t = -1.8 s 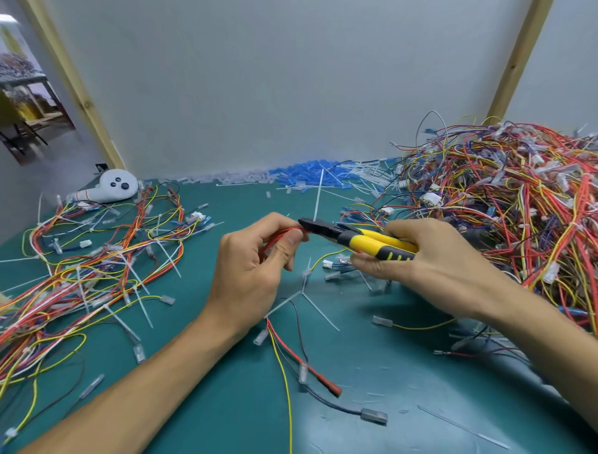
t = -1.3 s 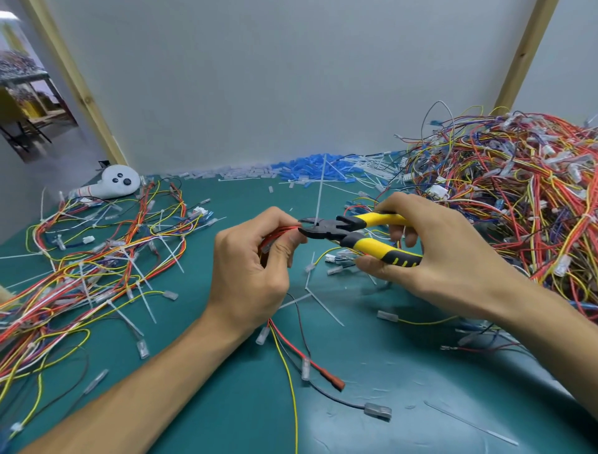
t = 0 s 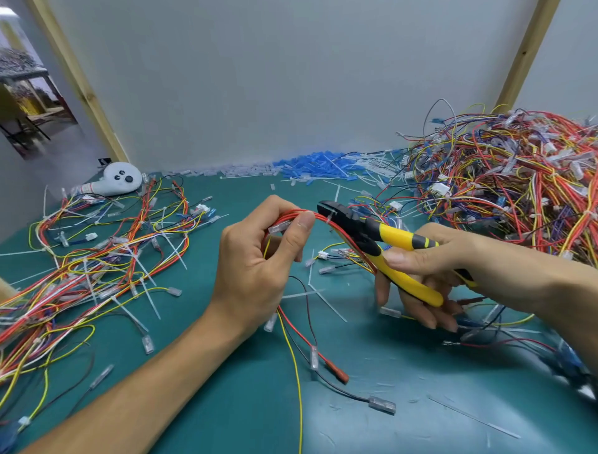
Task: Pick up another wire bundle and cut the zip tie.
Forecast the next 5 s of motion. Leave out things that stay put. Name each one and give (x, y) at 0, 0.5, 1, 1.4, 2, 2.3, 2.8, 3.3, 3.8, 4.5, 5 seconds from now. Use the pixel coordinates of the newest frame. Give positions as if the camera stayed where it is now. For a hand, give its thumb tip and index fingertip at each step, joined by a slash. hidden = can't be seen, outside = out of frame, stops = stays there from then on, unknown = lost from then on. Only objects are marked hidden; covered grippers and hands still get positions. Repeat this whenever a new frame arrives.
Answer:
yellow and black cutting pliers: (385, 247) (373, 235) (372, 232) (372, 232) (372, 234) (371, 235) (371, 234) (372, 233) (371, 236) stops
right hand: (382, 256)/(381, 297) (374, 258)/(404, 259) (372, 255)/(402, 254) (367, 252)/(400, 257) (380, 256)/(404, 259) (380, 257)/(405, 260) (373, 256)/(401, 259) (379, 258)/(403, 259) (381, 261)/(401, 258) (382, 259)/(408, 260) (386, 259)/(421, 262)

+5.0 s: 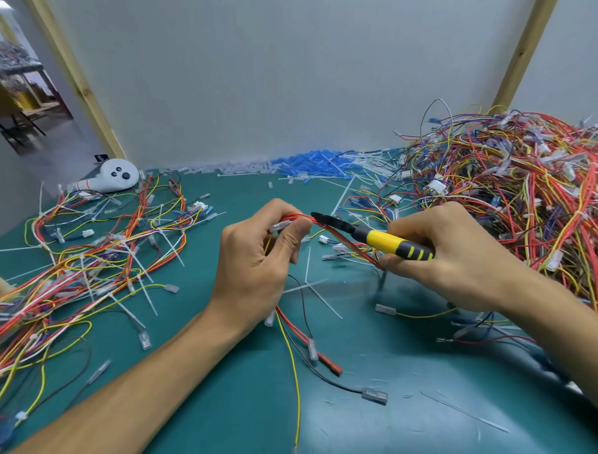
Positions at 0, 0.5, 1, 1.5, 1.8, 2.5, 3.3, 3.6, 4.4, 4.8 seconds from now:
left hand: (303, 216)/(303, 231) (304, 212)/(304, 230) (307, 211)/(304, 229) (308, 209)/(308, 230) (307, 208)/(308, 229) (307, 205)/(309, 229) (307, 208)/(308, 229) (303, 208)/(305, 230) (291, 199)/(295, 218) (294, 202)/(297, 221)
right hand: (381, 257)/(415, 261) (380, 258)/(401, 259) (380, 258)/(399, 252) (384, 257)/(399, 251) (375, 259)/(386, 239) (378, 255)/(393, 237) (381, 255)/(411, 252) (376, 259)/(373, 232) (369, 261)/(376, 239) (378, 263)/(384, 246)

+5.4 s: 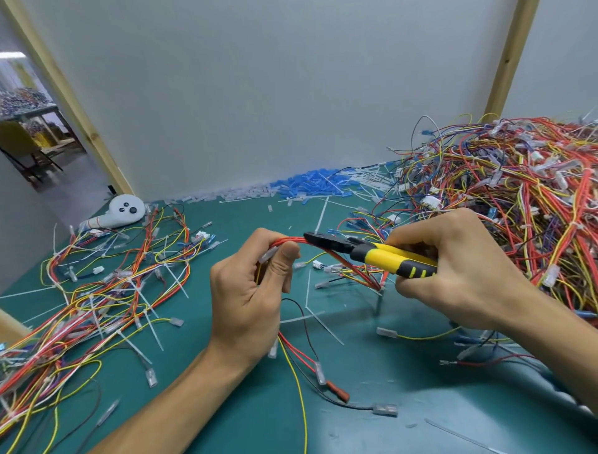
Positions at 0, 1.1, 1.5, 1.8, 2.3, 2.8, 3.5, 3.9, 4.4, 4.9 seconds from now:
yellow and black cutting pliers: (368, 253) (366, 260) (377, 238) (399, 205) (389, 206) (372, 233) (444, 170) (415, 186) (390, 203) (369, 233)
red, yellow and black wire bundle: (294, 241) (294, 247) (310, 241) (311, 249) (322, 251) (330, 256) (373, 225) (362, 220) (345, 217) (337, 246)
left hand: (290, 238)/(293, 255) (296, 241)/(295, 261) (303, 250)/(299, 267) (296, 259)/(308, 275) (326, 270)/(324, 275) (329, 271)/(319, 279) (303, 262)/(320, 251) (293, 242)/(297, 242) (274, 237)/(281, 242) (296, 251)/(298, 257)
right hand: (400, 282)/(412, 275) (389, 289)/(381, 271) (404, 276)/(405, 268) (410, 250)/(411, 242) (378, 246)/(382, 246) (356, 266)/(382, 263) (410, 210)/(428, 207) (401, 211)/(421, 198) (381, 227)/(400, 190) (373, 256)/(387, 209)

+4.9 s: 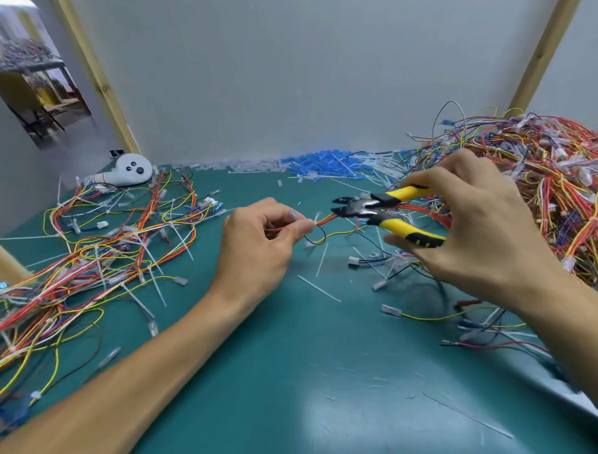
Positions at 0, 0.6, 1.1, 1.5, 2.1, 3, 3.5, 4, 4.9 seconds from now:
yellow and black cutting pliers: (385, 211) (384, 233) (377, 229) (375, 229) (380, 229) (381, 237) (379, 232) (381, 241) (379, 228)
red, yellow and black wire bundle: (350, 220) (346, 235) (342, 231) (338, 227) (347, 230) (345, 237) (345, 233) (343, 240) (342, 231)
left hand: (308, 222)/(310, 227) (318, 214)/(314, 229) (315, 220)/(313, 226) (311, 219)/(315, 225) (313, 219)/(311, 225) (318, 226)/(317, 231) (313, 219)/(302, 246) (315, 226)/(299, 248) (301, 212)/(290, 239)
right hand: (387, 233)/(406, 189) (384, 252)/(400, 243) (380, 249)/(389, 245) (370, 248)/(382, 224) (380, 246)/(378, 211) (382, 252)/(407, 251) (387, 255)/(395, 244) (394, 266)/(405, 258) (382, 256)/(378, 221)

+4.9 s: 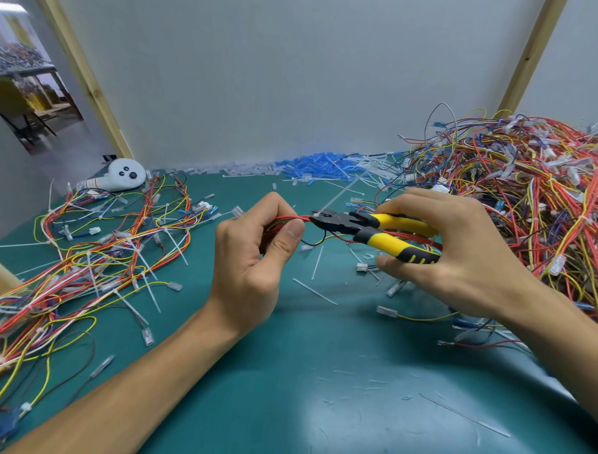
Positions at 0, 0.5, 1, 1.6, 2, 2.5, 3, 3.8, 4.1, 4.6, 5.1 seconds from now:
yellow and black cutting pliers: (374, 230) (375, 234) (378, 230) (372, 234) (372, 232) (377, 235) (379, 241) (379, 236) (375, 229) (384, 232) (453, 166)
red, yellow and black wire bundle: (336, 234) (337, 236) (338, 234) (338, 238) (337, 237) (338, 241) (336, 241) (338, 239) (334, 233) (335, 233) (315, 214)
left hand: (296, 216)/(285, 242) (304, 219)/(295, 243) (298, 216)/(289, 239) (303, 224)/(293, 247) (303, 224)/(292, 246) (304, 225)/(296, 246) (303, 224)/(296, 245) (298, 216)/(291, 240) (292, 210)/(287, 235) (298, 217)/(291, 242) (220, 201)/(227, 170)
right hand: (377, 258)/(372, 224) (384, 261)/(396, 249) (391, 260)/(385, 240) (388, 262)/(384, 241) (382, 259)/(376, 228) (386, 261)/(389, 248) (406, 269)/(402, 264) (403, 264)/(396, 247) (389, 268)/(384, 228) (415, 261)/(411, 253) (431, 204)/(435, 208)

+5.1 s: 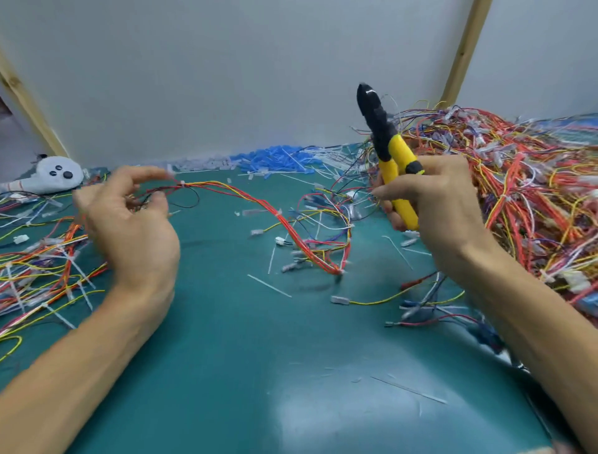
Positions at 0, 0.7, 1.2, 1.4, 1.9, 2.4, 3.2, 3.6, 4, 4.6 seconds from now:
yellow and black cutting pliers: (392, 154) (370, 167) (344, 180) (340, 187) (317, 221) (358, 175) (355, 197) (359, 214) (350, 222) (346, 221)
red, yellow and black wire bundle: (266, 208) (265, 217) (234, 199) (240, 203) (239, 204) (223, 199) (202, 204) (196, 206) (199, 206) (210, 213)
left hand: (162, 198)/(167, 165) (238, 194)/(247, 212) (189, 174)/(201, 186) (195, 175)/(206, 186) (196, 180)/(207, 190) (196, 196)/(182, 188) (153, 178)/(156, 190) (143, 181)/(148, 193) (148, 181)/(160, 193) (163, 194)/(159, 174)
right hand: (375, 191)/(379, 195) (358, 199)/(362, 202) (338, 217)/(345, 217) (337, 221)/(341, 217) (327, 244)/(325, 213) (347, 202)/(358, 212) (396, 218)/(376, 175) (408, 223)/(371, 185) (400, 230)/(361, 193) (356, 230)/(366, 226)

